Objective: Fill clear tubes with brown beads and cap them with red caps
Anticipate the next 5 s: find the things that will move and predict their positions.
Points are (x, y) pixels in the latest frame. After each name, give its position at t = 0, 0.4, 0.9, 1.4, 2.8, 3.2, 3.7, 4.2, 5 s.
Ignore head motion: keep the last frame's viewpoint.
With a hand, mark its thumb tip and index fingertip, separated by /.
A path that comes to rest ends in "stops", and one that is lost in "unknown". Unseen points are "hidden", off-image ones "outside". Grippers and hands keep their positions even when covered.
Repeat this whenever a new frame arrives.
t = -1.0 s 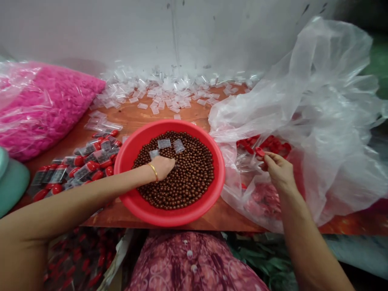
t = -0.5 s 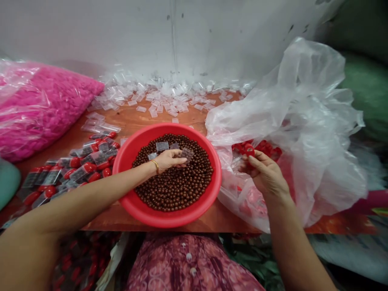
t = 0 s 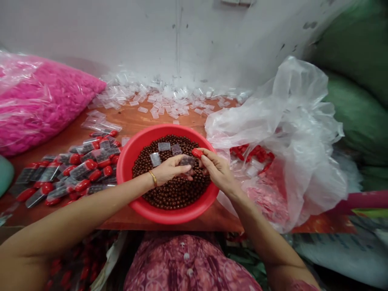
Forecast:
clear plastic tube: (188, 162) (188, 162) (187, 164) (185, 162) (185, 165) (188, 165) (184, 165) (191, 176) hidden
red cap: (197, 153) (193, 153) (192, 157) (188, 156) (190, 160) (193, 159) (188, 160) (199, 175) (118, 170)
left hand: (196, 169)/(194, 164) (194, 173)/(191, 164) (192, 173)/(192, 169) (194, 172)/(192, 166) (188, 176)/(189, 171) (189, 174)/(191, 169) (187, 175)/(189, 170) (191, 187)/(187, 183) unknown
right hand: (201, 156)/(195, 152) (194, 158)/(188, 150) (194, 163)/(187, 152) (200, 162)/(187, 151) (195, 172)/(189, 156) (198, 167)/(195, 153) (194, 173)/(188, 155) (205, 156)/(190, 152) (239, 148)/(235, 145)

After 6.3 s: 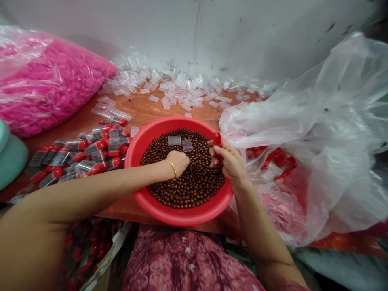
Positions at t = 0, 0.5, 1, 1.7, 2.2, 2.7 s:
clear plastic tube: (184, 156) (199, 153) (182, 164) (191, 147) (194, 154) (191, 155)
red cap: (217, 140) (224, 138) (214, 141) (205, 142) (200, 147) (196, 150)
left hand: (184, 163)/(184, 167) (200, 159)/(201, 154) (184, 172)/(185, 171) (199, 158)/(197, 150) (201, 162)/(200, 156) (192, 163)/(191, 160)
right hand: (212, 147)/(209, 144) (218, 145)/(213, 143) (212, 150)/(208, 146) (209, 146)/(206, 143) (204, 153)/(195, 142) (201, 160)/(193, 144)

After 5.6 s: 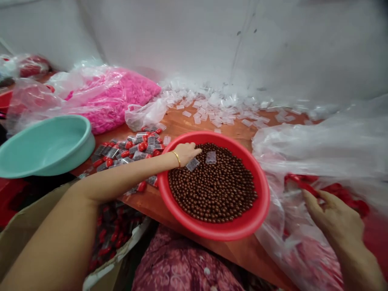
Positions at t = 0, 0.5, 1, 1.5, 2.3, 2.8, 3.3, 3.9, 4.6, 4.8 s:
clear plastic tube: (192, 164) (200, 163) (209, 163) (220, 162) (223, 166) (226, 167) (220, 167) (217, 174) (217, 168) (215, 166)
red cap: (308, 190) (238, 184) (243, 179) (246, 178) (253, 175) (251, 172) (238, 172) (240, 175) (246, 176) (246, 172)
left hand: (195, 155)/(197, 156) (197, 169)/(194, 165) (219, 177)/(219, 176) (226, 168)/(226, 165) (223, 184)/(220, 175) (237, 181)/(230, 170) (218, 177)/(223, 173) (220, 176)/(224, 177) (219, 157)/(227, 171) (215, 155)/(226, 165)
right hand: (302, 186)/(295, 184) (240, 186)/(241, 190) (241, 181)/(244, 181) unknown

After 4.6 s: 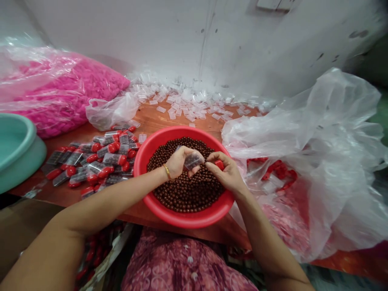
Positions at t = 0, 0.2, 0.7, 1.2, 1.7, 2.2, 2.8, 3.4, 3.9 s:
clear plastic tube: (193, 161) (191, 159) (199, 159) (200, 163) (200, 163) (201, 165) (201, 163) (203, 169) (202, 172)
red cap: (219, 165) (218, 161) (216, 152) (206, 157) (207, 157) (204, 160) (204, 158) (206, 163) (204, 168)
left hand: (194, 150)/(202, 163) (190, 149)/(201, 157) (206, 160)/(206, 161) (205, 173)/(205, 167) (201, 170)/(199, 167) (202, 171)/(196, 167) (203, 169)/(195, 164) (204, 174)/(196, 169) (204, 177)/(198, 171)
right hand: (206, 164)/(209, 164) (213, 157)/(209, 158) (219, 150)/(211, 154) (209, 156)/(198, 155) (212, 153)/(199, 157) (207, 155)/(196, 159) (209, 153)/(197, 158) (207, 163)/(200, 159) (207, 167)/(197, 161)

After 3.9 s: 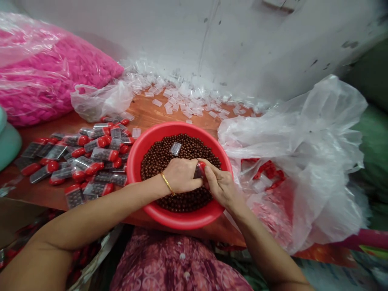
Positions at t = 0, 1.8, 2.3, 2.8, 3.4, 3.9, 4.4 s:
clear plastic tube: (175, 149) (175, 149) hidden hidden (198, 150) (198, 162) (198, 152)
red cap: hidden hidden hidden hidden (238, 161) (212, 150) (214, 143)
left hand: (201, 176)/(195, 169) (103, 148)/(105, 133) (176, 152)/(178, 153) (179, 157)/(178, 162) (202, 158)/(203, 153) (198, 174)/(206, 162) (204, 165)/(206, 154)
right hand: (206, 167)/(195, 159) (256, 176)/(254, 174) (258, 174)/(260, 177) unknown

